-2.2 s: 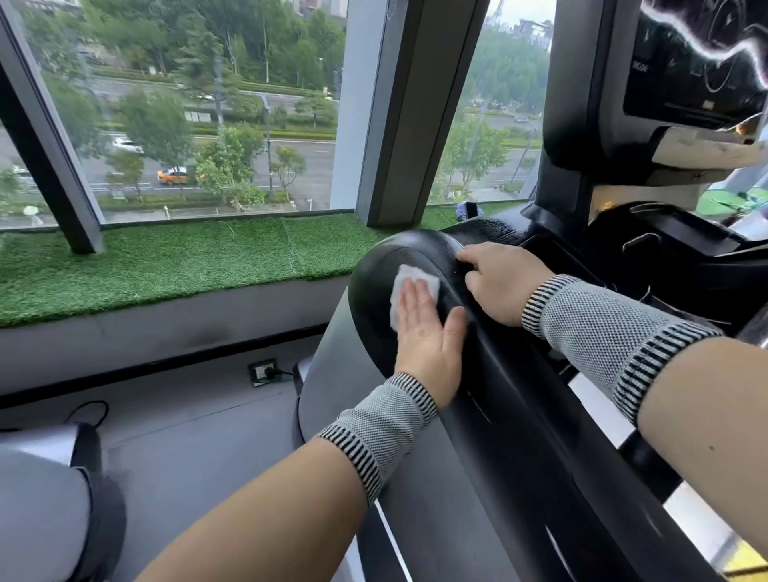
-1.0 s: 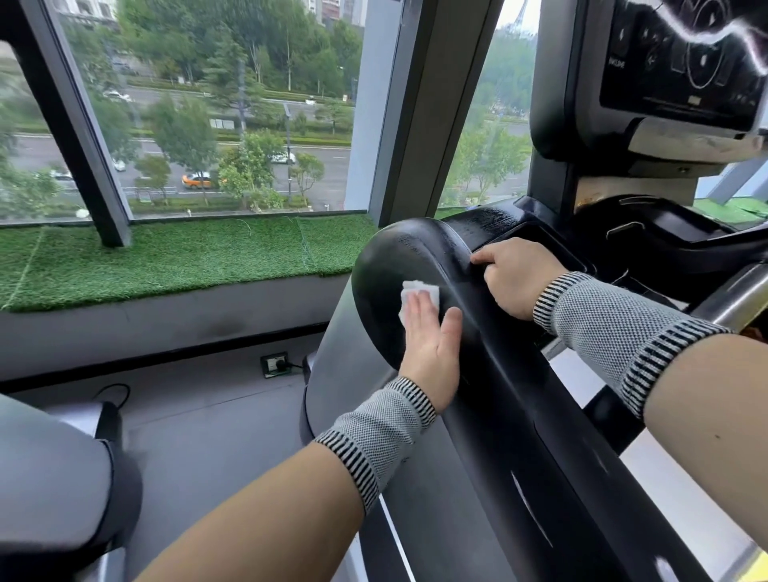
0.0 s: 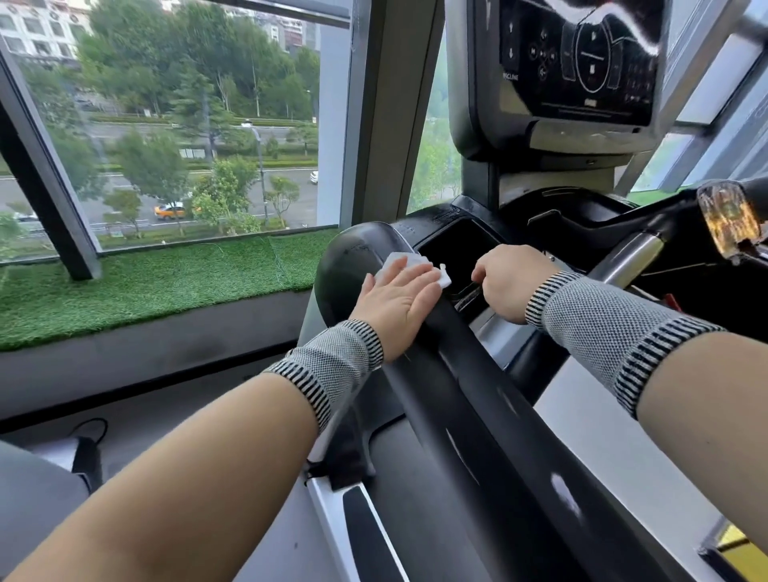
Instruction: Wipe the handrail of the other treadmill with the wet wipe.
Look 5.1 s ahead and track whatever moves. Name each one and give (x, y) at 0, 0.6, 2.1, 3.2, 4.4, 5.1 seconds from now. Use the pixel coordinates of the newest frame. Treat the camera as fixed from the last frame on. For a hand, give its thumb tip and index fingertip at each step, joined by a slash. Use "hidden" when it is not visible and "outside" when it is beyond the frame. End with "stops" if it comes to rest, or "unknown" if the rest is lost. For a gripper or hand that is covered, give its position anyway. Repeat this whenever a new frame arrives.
white wet wipe: (414, 269) (432, 306) (366, 321) (400, 347) (446, 344) (395, 383)
left hand: (433, 282)/(442, 269) (459, 339)/(459, 300) (391, 317)/(369, 310) (440, 359)/(409, 332) (508, 393)/(474, 334) (422, 385)/(389, 363)
right hand: (490, 276)/(478, 283) (491, 282)/(474, 289) (446, 287)/(431, 287) (466, 318)/(444, 313) (506, 329)/(479, 336) (478, 328)/(456, 313)

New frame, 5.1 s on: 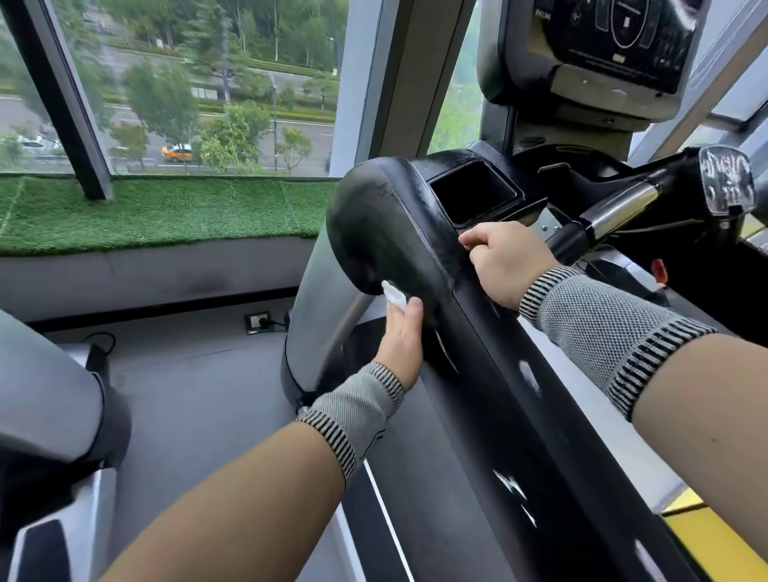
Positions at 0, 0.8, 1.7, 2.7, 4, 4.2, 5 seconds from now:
white wet wipe: (395, 295) (412, 298) (452, 246) (421, 333) (441, 332) (462, 362) (466, 365)
left hand: (419, 294)/(391, 280) (439, 305)/(419, 297) (464, 262)/(471, 246) (451, 347)/(418, 323) (480, 357)/(436, 318) (509, 407)/(457, 347) (507, 397)/(466, 348)
right hand: (476, 246)/(458, 235) (485, 255)/(467, 250) (533, 259)/(506, 264) (524, 286)/(500, 293) (525, 307)/(500, 304) (534, 312)/(508, 309) (511, 340)/(505, 325)

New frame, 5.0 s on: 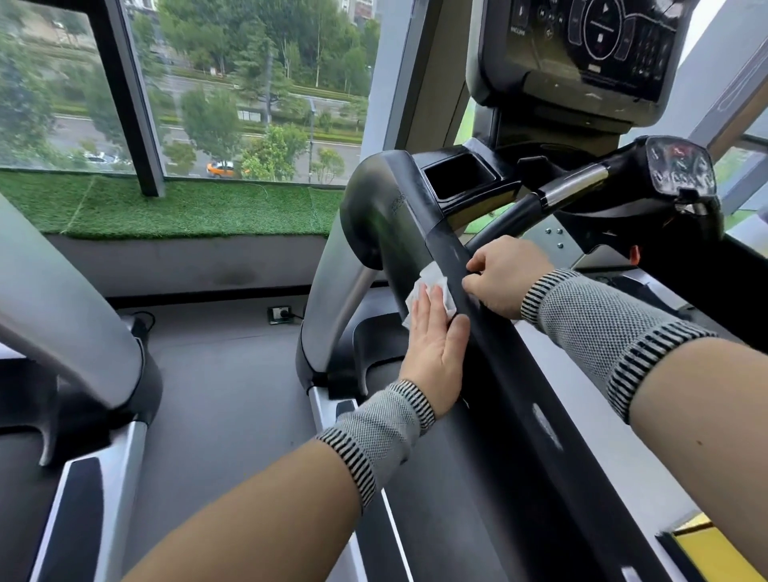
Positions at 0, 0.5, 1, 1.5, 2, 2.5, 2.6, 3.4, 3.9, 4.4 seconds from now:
white wet wipe: (430, 293) (413, 304) (407, 311) (422, 311) (432, 297) (442, 317) (441, 310) (432, 329) (420, 341) (439, 368)
left hand: (457, 314)/(433, 283) (439, 322)/(412, 299) (429, 320)/(408, 301) (443, 339)/(420, 309) (461, 330)/(437, 289) (476, 355)/(447, 309) (470, 346)/(445, 303) (455, 356)/(431, 322) (444, 348)/(420, 324) (465, 387)/(435, 351)
right hand: (463, 271)/(464, 265) (472, 266)/(464, 263) (473, 269)/(467, 265) (480, 271)/(466, 261) (480, 280)/(472, 265) (491, 292)/(486, 281) (486, 296)/(485, 286) (471, 317)/(486, 302) (470, 315)/(488, 306) (475, 319)/(488, 297)

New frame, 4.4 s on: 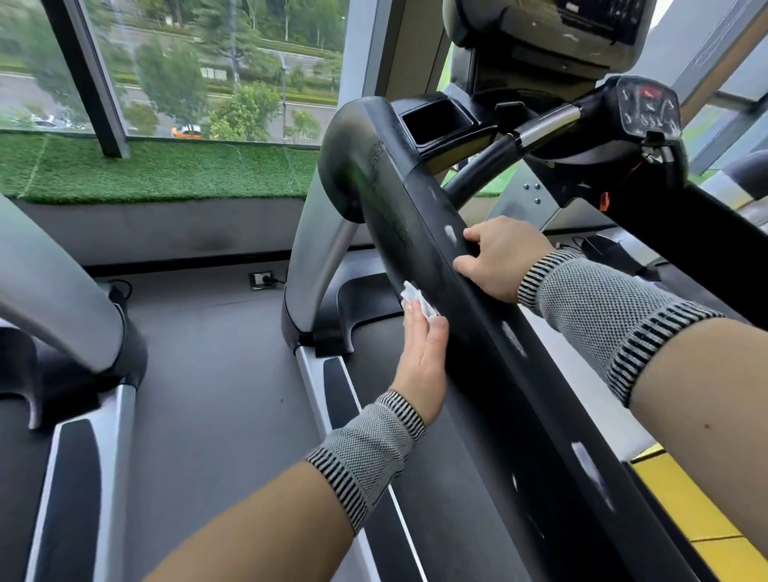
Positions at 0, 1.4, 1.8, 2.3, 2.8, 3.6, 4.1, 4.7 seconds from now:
white wet wipe: (419, 302) (435, 279) (428, 311) (434, 299) (430, 305) (443, 317) (461, 316) (469, 379)
left hand: (443, 315)/(415, 290) (468, 313)/(438, 269) (465, 340)/(425, 302) (475, 329)/(436, 289) (470, 336)/(427, 295) (480, 354)/(442, 308) (504, 362)/(466, 304) (516, 425)/(464, 363)
right hand: (451, 253)/(464, 235) (493, 270)/(478, 265) (494, 271)/(480, 261) (492, 272)/(480, 268) (491, 263)/(493, 289) (493, 298)/(490, 271) (512, 303)/(493, 281) (513, 316)/(497, 302)

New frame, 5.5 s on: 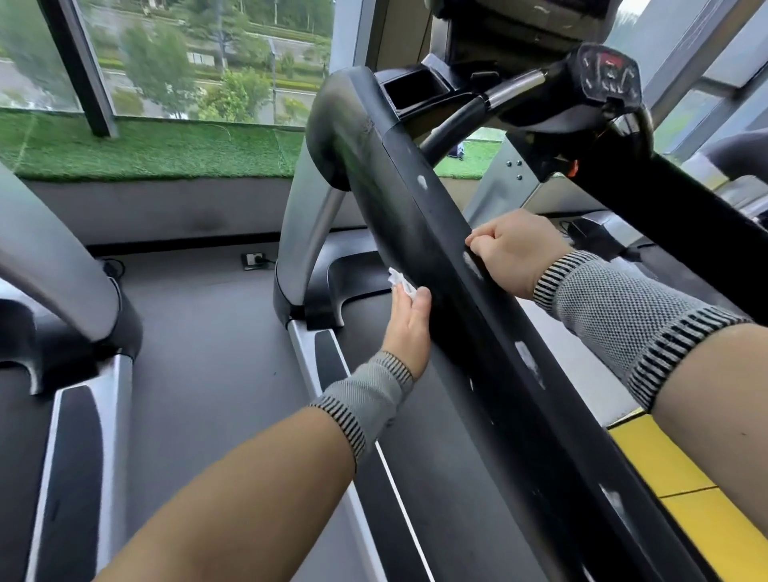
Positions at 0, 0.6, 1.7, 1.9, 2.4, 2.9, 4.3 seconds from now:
white wet wipe: (402, 283) (420, 281) (477, 349) (445, 304) (416, 299) (435, 335) (509, 390)
left hand: (426, 284)/(406, 268) (450, 303)/(415, 273) (524, 406)/(478, 336) (478, 335)/(440, 296) (441, 306)/(418, 293) (464, 347)/(438, 318) (563, 453)/(503, 371)
right hand: (473, 233)/(465, 250) (477, 233)/(464, 247) (501, 279)/(494, 259) (504, 277)/(491, 261) (509, 274)/(491, 259) (502, 286)/(494, 270) (540, 331)/(513, 313)

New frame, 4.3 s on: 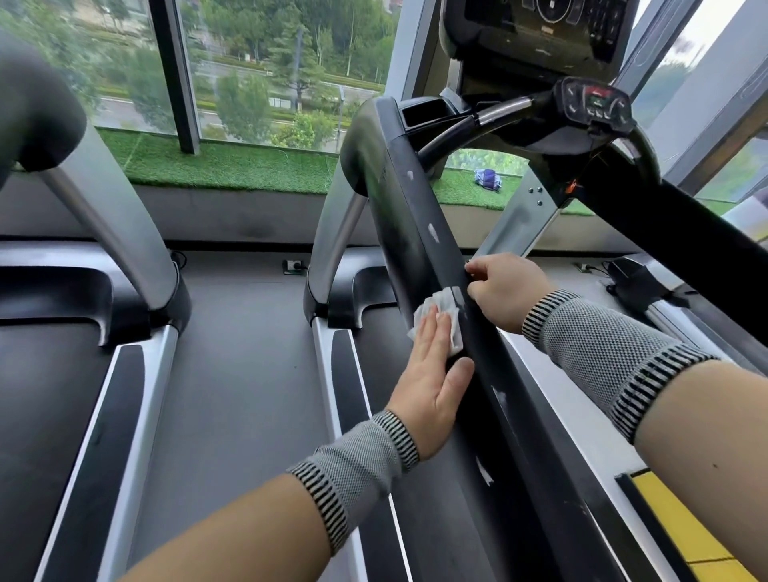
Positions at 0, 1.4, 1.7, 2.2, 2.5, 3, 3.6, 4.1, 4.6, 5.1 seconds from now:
white wet wipe: (438, 318) (413, 320) (432, 351) (444, 328) (455, 359) (452, 363) (430, 342) (426, 355) (429, 374) (429, 360)
left hand: (466, 359)/(443, 312) (432, 338)/(419, 311) (454, 383)/(430, 339) (466, 366)/(445, 321) (488, 409)/(459, 347) (478, 411)/(455, 353) (447, 368)/(428, 337) (449, 375)/(427, 344) (454, 396)/(430, 356) (454, 376)/(429, 339)
right hand: (473, 280)/(460, 270) (468, 302)/(470, 293) (469, 316)/(469, 311) (496, 310)/(474, 315) (495, 313)/(474, 312) (495, 327)/(474, 317) (501, 332)/(479, 308) (502, 332)/(483, 320) (503, 337)/(484, 321) (503, 339)/(479, 323)

